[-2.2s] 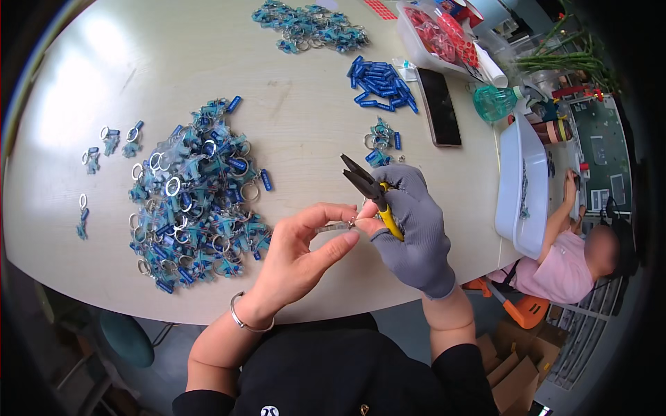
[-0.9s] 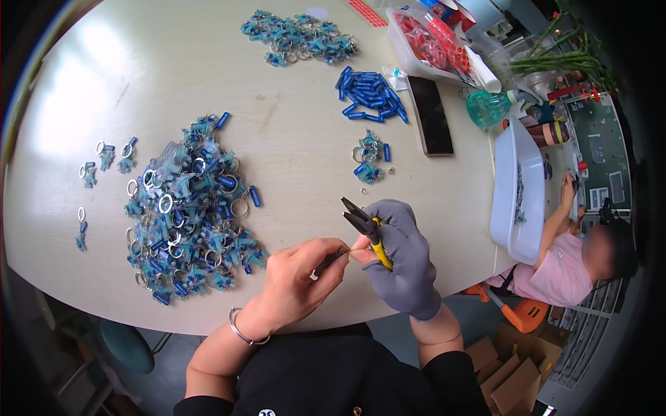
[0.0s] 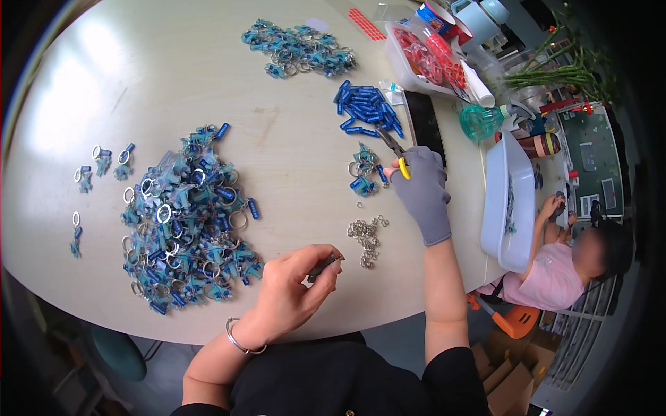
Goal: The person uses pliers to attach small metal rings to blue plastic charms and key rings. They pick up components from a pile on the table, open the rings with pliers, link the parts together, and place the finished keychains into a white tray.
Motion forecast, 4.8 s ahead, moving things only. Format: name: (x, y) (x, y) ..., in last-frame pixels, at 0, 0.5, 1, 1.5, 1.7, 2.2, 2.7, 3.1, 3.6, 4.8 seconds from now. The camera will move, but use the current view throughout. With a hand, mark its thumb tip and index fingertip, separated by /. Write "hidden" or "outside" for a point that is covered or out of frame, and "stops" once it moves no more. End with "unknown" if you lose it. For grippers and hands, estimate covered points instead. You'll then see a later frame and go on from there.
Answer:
yellow-handled needle-nose pliers: (399, 154) (369, 214) (339, 246) (342, 245) (343, 245) (363, 242) (356, 245) (351, 243) (355, 237) (369, 250)
blue charm with key ring: (323, 266) (315, 263) (318, 265) (316, 263) (313, 262) (311, 271) (313, 261) (312, 261) (309, 259) (310, 250)
dark blue oblong tag: (383, 175) (352, 233) hidden hidden hidden (346, 268) (340, 264) (335, 265) (338, 262) (324, 256)
small metal jump ring: (341, 258) (333, 250) hidden hidden hidden (333, 262) (331, 261) (330, 260) (328, 258) (320, 243)
left hand: (334, 266)/(335, 259) (324, 258)/(324, 252) (330, 260)/(326, 250) (332, 261)/(326, 246) (334, 259)/(328, 246) (332, 265)/(326, 259) (329, 259)/(335, 252) (327, 262)/(323, 252) (328, 264)/(312, 249) (315, 240)/(306, 227)
right hand: (386, 172)/(397, 169) (362, 241)/(372, 227) (358, 255)/(360, 237) (363, 243)/(357, 227) (364, 246)/(358, 230) (356, 271)/(367, 257) (349, 265)/(360, 258) (349, 265)/(359, 258) (349, 265)/(362, 253) (380, 260)/(388, 250)

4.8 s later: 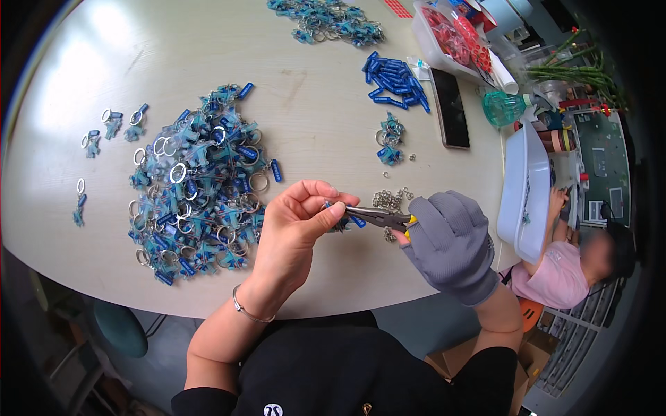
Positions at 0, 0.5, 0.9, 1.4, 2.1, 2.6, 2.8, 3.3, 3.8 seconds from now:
yellow-handled needle-nose pliers: (396, 222) (415, 233) (422, 245) (419, 248) (406, 257) (409, 257) (411, 258) (406, 259) (403, 250)
blue charm with key ring: (336, 217) (336, 220) (349, 233) (338, 234) (345, 242) (342, 239) (339, 241) (336, 242) (332, 239)
small metal jump ring: (347, 210) (361, 219) (364, 226) (363, 228) (355, 235) (355, 235) (357, 236) (354, 236) (351, 233)
left hand: (342, 206)/(333, 192) (363, 234)/(356, 203) (354, 229)/(358, 217) (352, 238)/(352, 222) (350, 237)/(355, 223) (346, 237)/(350, 221) stops
right hand: (406, 233)/(416, 222) (419, 250)/(434, 243) (429, 257)/(444, 248) (415, 266)/(438, 252) (401, 274)/(424, 265) (404, 272)/(428, 263) (404, 275)/(426, 265) (407, 267)/(426, 267) (403, 264)/(422, 250)

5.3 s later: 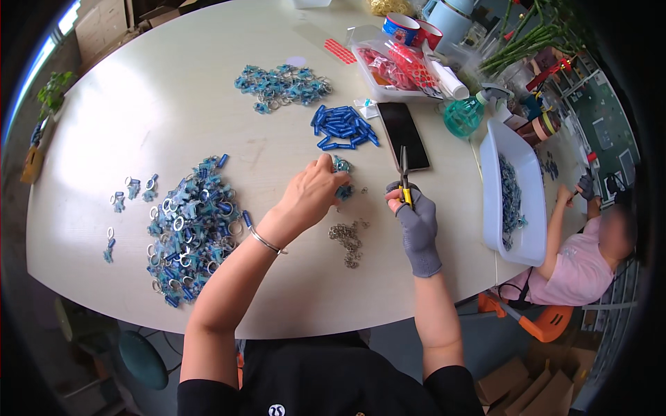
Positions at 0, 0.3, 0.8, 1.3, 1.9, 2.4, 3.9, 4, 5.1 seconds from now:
yellow-handled needle-nose pliers: (405, 182) (390, 188) (351, 191) (349, 199) (320, 212) (313, 215) (331, 224) (338, 204) (311, 196)
blue charm with key ring: (342, 189) (325, 195) (299, 231) (289, 240) (286, 239) (286, 240) (305, 275) (305, 275) (290, 255)
small metal jump ring: hidden hidden hidden hidden (302, 240) hidden (317, 262) (318, 261) (294, 240)
left hand: (333, 198)/(342, 180) (331, 199)/(325, 190) (288, 219)/(307, 229) (285, 240)/(300, 218) (290, 255)/(297, 219) (290, 253)/(300, 221) (314, 268)/(316, 265) (314, 266)/(315, 265) (292, 246)/(293, 244)
right hand: (391, 201)/(388, 199) (380, 207)/(381, 204) (347, 212)/(352, 210) (339, 223)/(342, 219) (308, 242)/(310, 235) (300, 239)/(298, 223) (331, 238)/(333, 227) (335, 221)/(338, 212) (296, 232)/(302, 227)

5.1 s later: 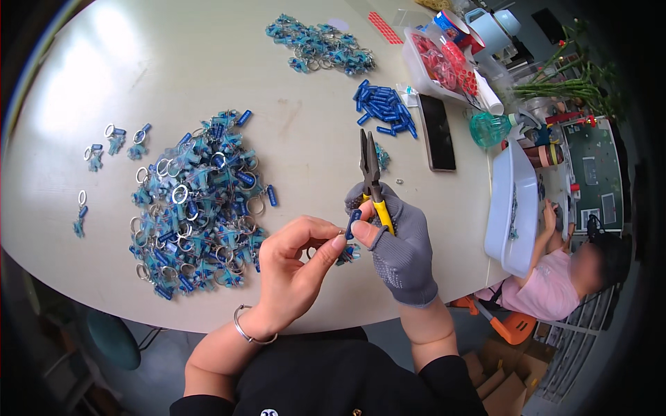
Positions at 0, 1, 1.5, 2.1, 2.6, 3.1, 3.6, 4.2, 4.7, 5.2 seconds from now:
yellow-handled needle-nose pliers: (375, 187) (393, 201) (393, 213) (393, 214) (391, 215) (387, 214) (380, 223) (388, 218) (389, 212) (401, 229)
blue charm with key ring: (343, 253) (347, 254) (347, 253) (339, 254) (334, 249) (346, 259) (330, 246) (340, 251) (341, 257) (340, 261)
dark blue oblong tag: (353, 223) (358, 224) (358, 231) (359, 238) (360, 239) (361, 244) (358, 250) (364, 245) (363, 243) (367, 250)
small metal jump ring: (343, 234) hidden hidden hidden (347, 247) hidden hidden (348, 241) stops
left hand: (342, 241)/(341, 238) (347, 243)/(346, 237) (344, 242)/(345, 236) (345, 256)/(324, 246) (347, 254)/(323, 249) (344, 254)/(310, 241) (338, 246)/(302, 236) (344, 244)/(308, 243) (343, 244)/(307, 246) (341, 243)/(300, 245)
right hand: (353, 226)/(356, 220) (358, 226)/(364, 222) (353, 236)/(363, 229) (352, 244)/(363, 234) (352, 246)/(364, 234) (361, 248)/(374, 236) (361, 254)/(375, 239) (366, 247)/(380, 233) (364, 241)/(376, 230) (373, 252)/(384, 244)

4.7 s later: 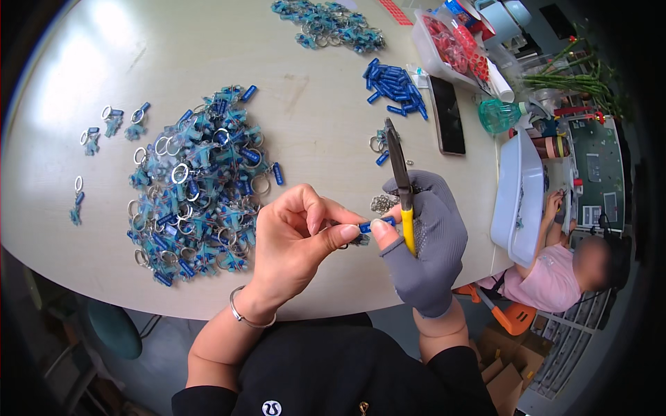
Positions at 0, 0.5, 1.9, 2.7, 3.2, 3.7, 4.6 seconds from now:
yellow-handled needle-nose pliers: (405, 192) (417, 211) (410, 210) (415, 245) (417, 246) (425, 258) (417, 258)
blue charm with key ring: (354, 239) (353, 244) (341, 236) (341, 236) (345, 236) (351, 244) (338, 250)
dark blue oblong tag: (377, 225) (381, 232) (377, 240) (362, 258) (365, 237) (366, 242) (357, 243)
small metal jump ring: (360, 224) (359, 227) (358, 240) (361, 243) (367, 236) (371, 246) (366, 240)
left hand: (356, 225)/(317, 227) (354, 224)/(309, 226) (359, 242)/(316, 216) (363, 247)/(332, 215) (369, 256)/(367, 218) (352, 242)/(365, 225) (356, 244)/(355, 230)
right hand: (377, 223)/(390, 211) (387, 234)/(399, 226) (380, 252)/(404, 232) (435, 261)/(442, 242) (419, 263)/(433, 248) (427, 272)/(441, 255) (414, 271)/(433, 256)

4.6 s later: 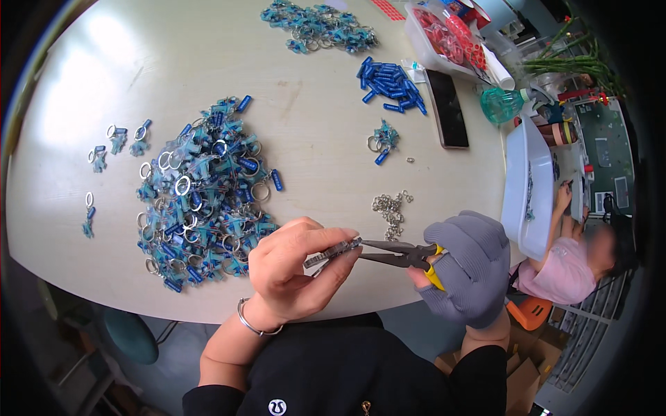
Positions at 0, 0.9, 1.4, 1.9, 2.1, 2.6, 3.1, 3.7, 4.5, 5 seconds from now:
blue charm with key ring: (333, 253) (345, 226) (338, 250) (343, 249) (339, 249) (343, 246) (348, 248) (334, 240) (345, 237) (336, 251)
dark blue oblong tag: (352, 244) (364, 225) (359, 243) (359, 241) (357, 238) (362, 246) (360, 238) (357, 229) (366, 240) (362, 248)
left hand: (352, 246)/(348, 232) (368, 250)/(364, 216) (356, 247)/(353, 228) (351, 247)/(353, 227) (351, 245)/(352, 226) (360, 255)/(359, 235) (352, 249)/(351, 232) (354, 242)/(351, 222) (369, 262)/(362, 223) (358, 258)/(351, 239)
right hand: (415, 270)/(431, 255) (427, 264)/(435, 244) (413, 271)/(429, 263) (413, 274)/(431, 261) (415, 269)/(431, 257) (406, 270)/(426, 265) (399, 271)/(418, 263) (425, 260)/(432, 247) (418, 262)/(433, 256) (404, 271)/(425, 269)

